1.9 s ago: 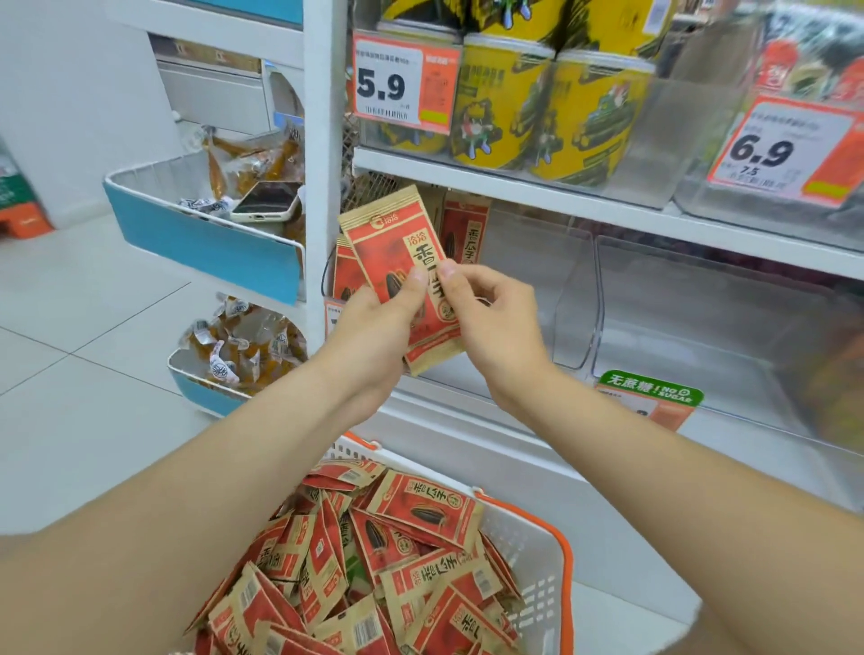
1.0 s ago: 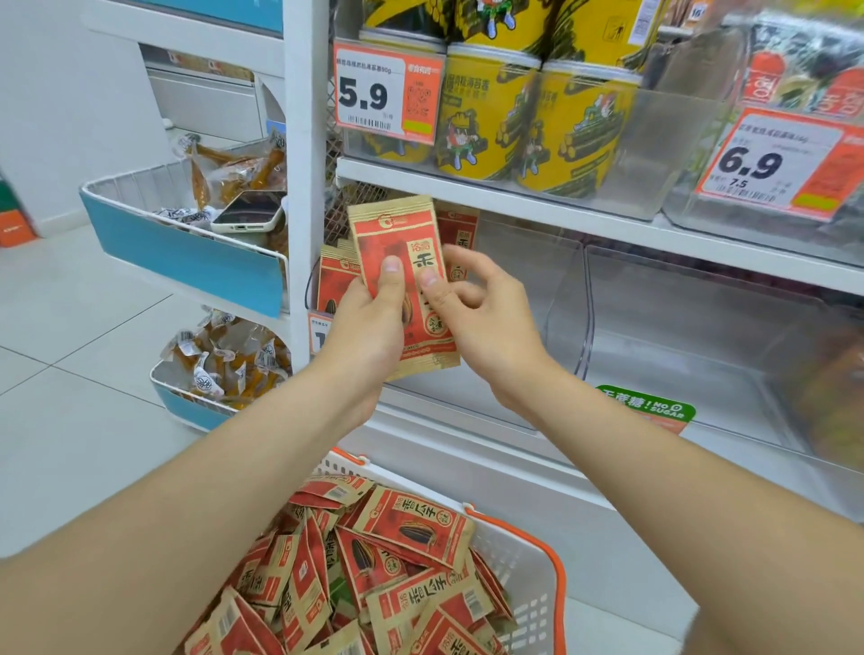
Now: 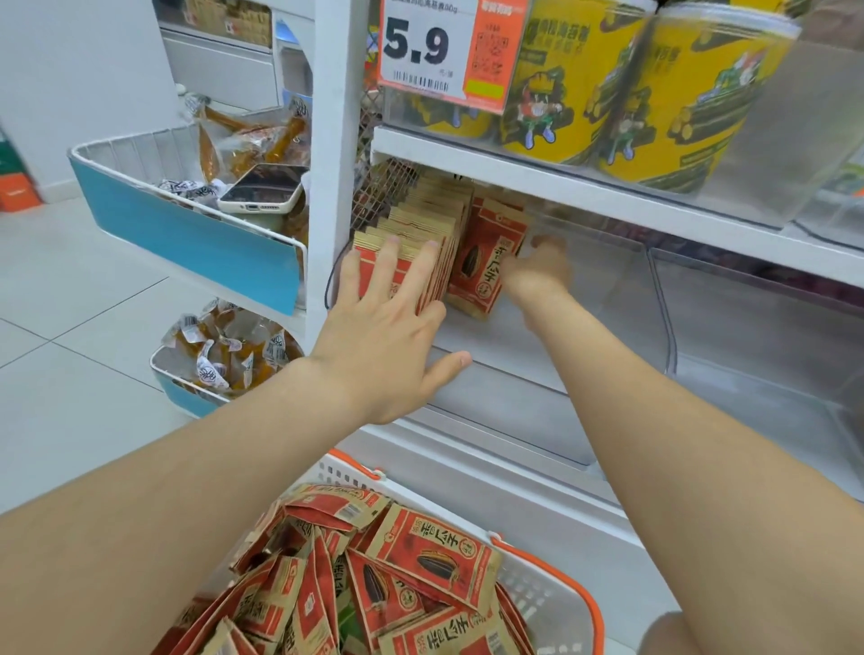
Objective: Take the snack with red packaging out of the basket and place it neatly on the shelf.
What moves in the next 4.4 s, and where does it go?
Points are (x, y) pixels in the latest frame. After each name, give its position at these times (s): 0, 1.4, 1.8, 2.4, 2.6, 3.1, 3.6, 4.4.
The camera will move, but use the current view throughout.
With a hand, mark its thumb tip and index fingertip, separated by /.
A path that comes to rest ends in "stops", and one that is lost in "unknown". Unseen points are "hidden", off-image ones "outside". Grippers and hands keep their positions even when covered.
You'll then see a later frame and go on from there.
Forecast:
red sunflower seed packets: (432, 556) (432, 556) (406, 549) (388, 504) (398, 427) (492, 296) (507, 254) (479, 259)
right hand: (511, 254)/(529, 246) (433, 536)/(421, 516) (414, 611)/(420, 555) (356, 550)/(399, 483) (346, 477)/(409, 405) (497, 275)/(513, 279) (523, 260)/(535, 241) (495, 274)/(505, 265)

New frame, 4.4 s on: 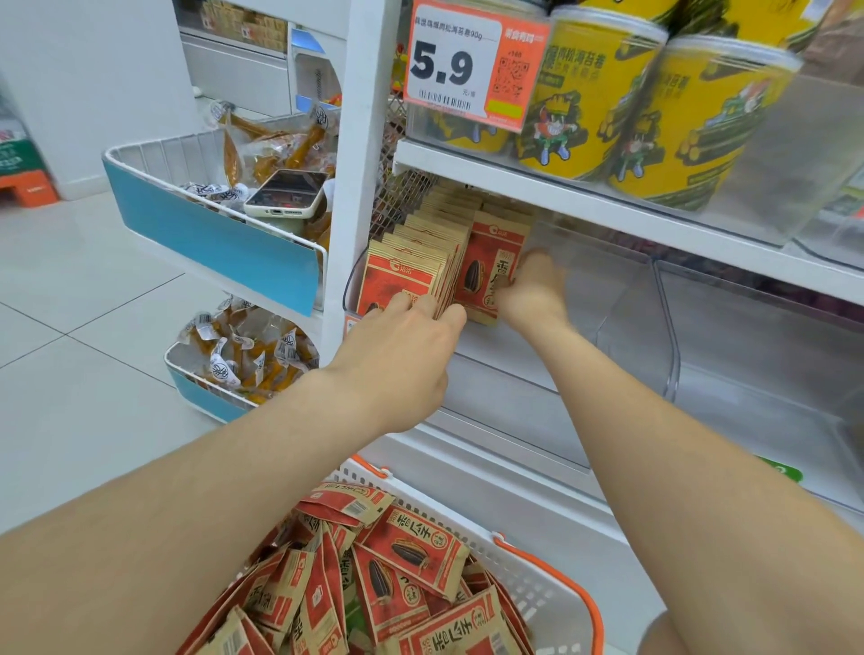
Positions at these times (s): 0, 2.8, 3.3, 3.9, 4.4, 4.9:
red sunflower seed packets: hidden outside (455, 470) (442, 329) (417, 325) (410, 312)
left hand: (441, 350)/(447, 328) (382, 472)/(416, 449) (397, 497)/(450, 416) (430, 380)/(457, 342) (453, 290)/(455, 303) (471, 284)/(454, 303)
right hand: (505, 281)/(515, 273) (379, 572)/(398, 590) (459, 412)/(440, 412) (499, 310)/(488, 325) (459, 325)/(446, 308) (459, 319)/(456, 316)

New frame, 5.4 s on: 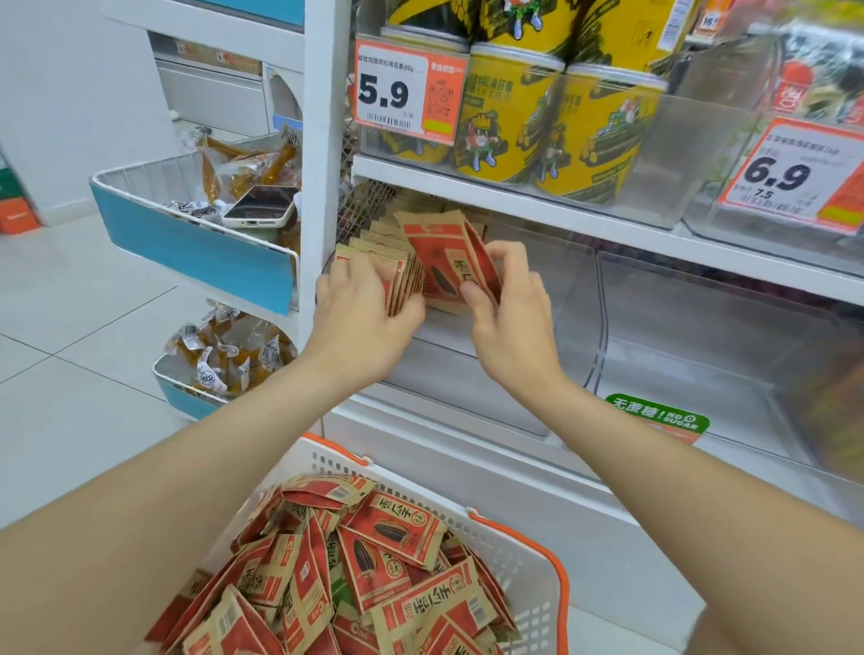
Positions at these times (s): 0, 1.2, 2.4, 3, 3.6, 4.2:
red sunflower seed packets: (451, 259) (448, 267) (447, 280) (447, 280) hidden hidden
red sunflower seed packets: hidden hidden (418, 612) (425, 330) (457, 258) (451, 279)
left hand: (422, 294)/(390, 279) (396, 358)/(400, 314) (393, 559)/(402, 500) (385, 279)/(430, 300) (431, 261)/(412, 287) (413, 320)/(388, 251)
right hand: (470, 288)/(480, 261) (453, 294)/(466, 289) (422, 549)/(417, 542) (477, 260)/(482, 286) (462, 264)/(481, 253) (453, 285)/(476, 281)

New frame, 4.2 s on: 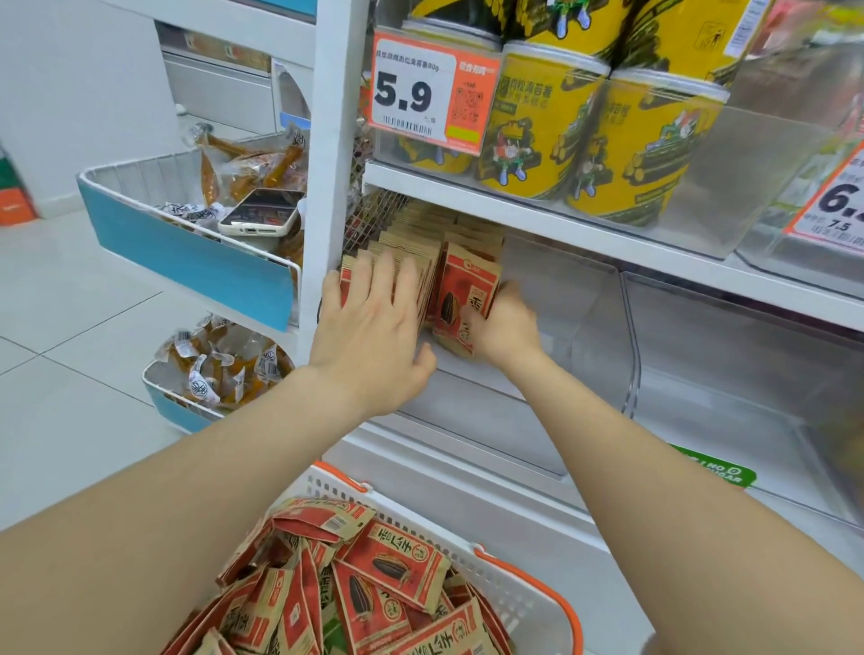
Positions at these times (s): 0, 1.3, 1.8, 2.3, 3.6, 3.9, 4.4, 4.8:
red sunflower seed packets: (396, 563) (396, 563) (385, 563) (369, 551) (435, 356) (442, 342) (447, 329) (427, 315)
left hand: (425, 345)/(399, 267) (389, 380)/(376, 378) (396, 473)/(383, 464) (338, 475)/(373, 462) (380, 276)/(423, 329) (396, 283)/(442, 325) (428, 299)/(450, 322) (420, 334)/(431, 373)
right hand: (467, 303)/(491, 300) (430, 475)/(444, 482) (408, 601)/(418, 556) (403, 510)/(389, 509) (443, 324)/(451, 330) (459, 310)/(466, 326) (442, 305)/(442, 314) (429, 358)/(461, 283)

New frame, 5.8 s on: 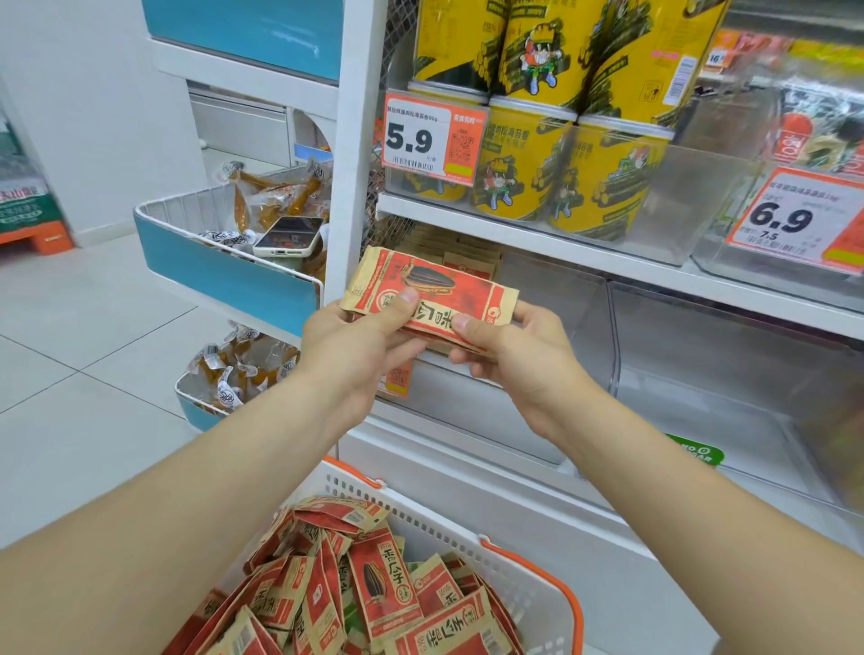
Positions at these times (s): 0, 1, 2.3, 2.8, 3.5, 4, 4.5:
red sunflower seed packets: (432, 297) (475, 323) (458, 327) stops
red sunflower seed packets: (445, 631) (445, 631) (445, 631) outside (446, 486) (446, 429) (495, 285)
left hand: (412, 292)/(402, 293) (411, 377)/(408, 340) (395, 438)/(386, 425) unknown
right hand: (455, 322)/(463, 310) (479, 324)/(494, 315) (446, 366)/(440, 377) outside/(436, 604) (427, 473)/(450, 475) (439, 392)/(446, 402) (492, 299)/(501, 290)

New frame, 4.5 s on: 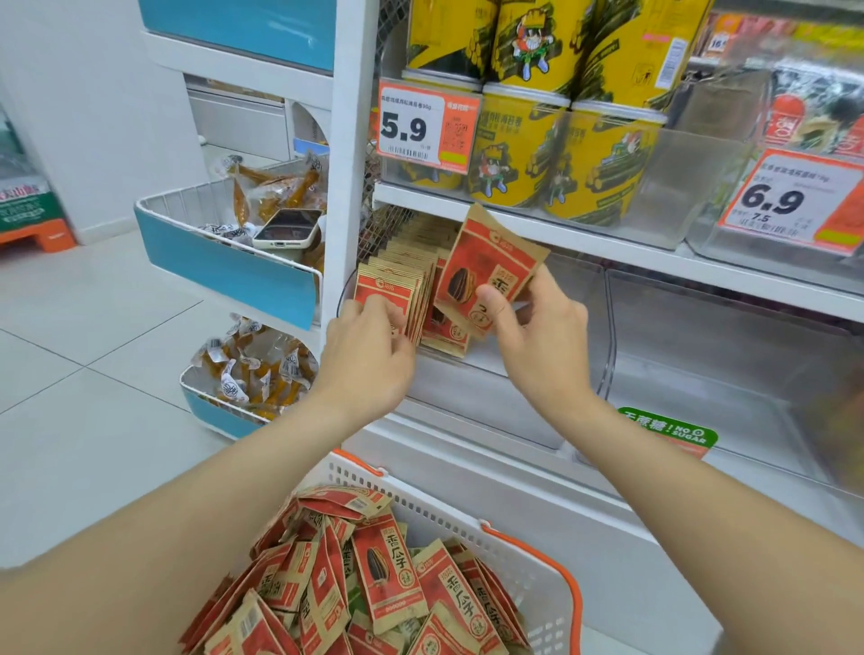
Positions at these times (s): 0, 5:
red sunflower seed packets: (489, 270) (443, 342)
left hand: (401, 330)/(402, 323) (390, 263)/(411, 290)

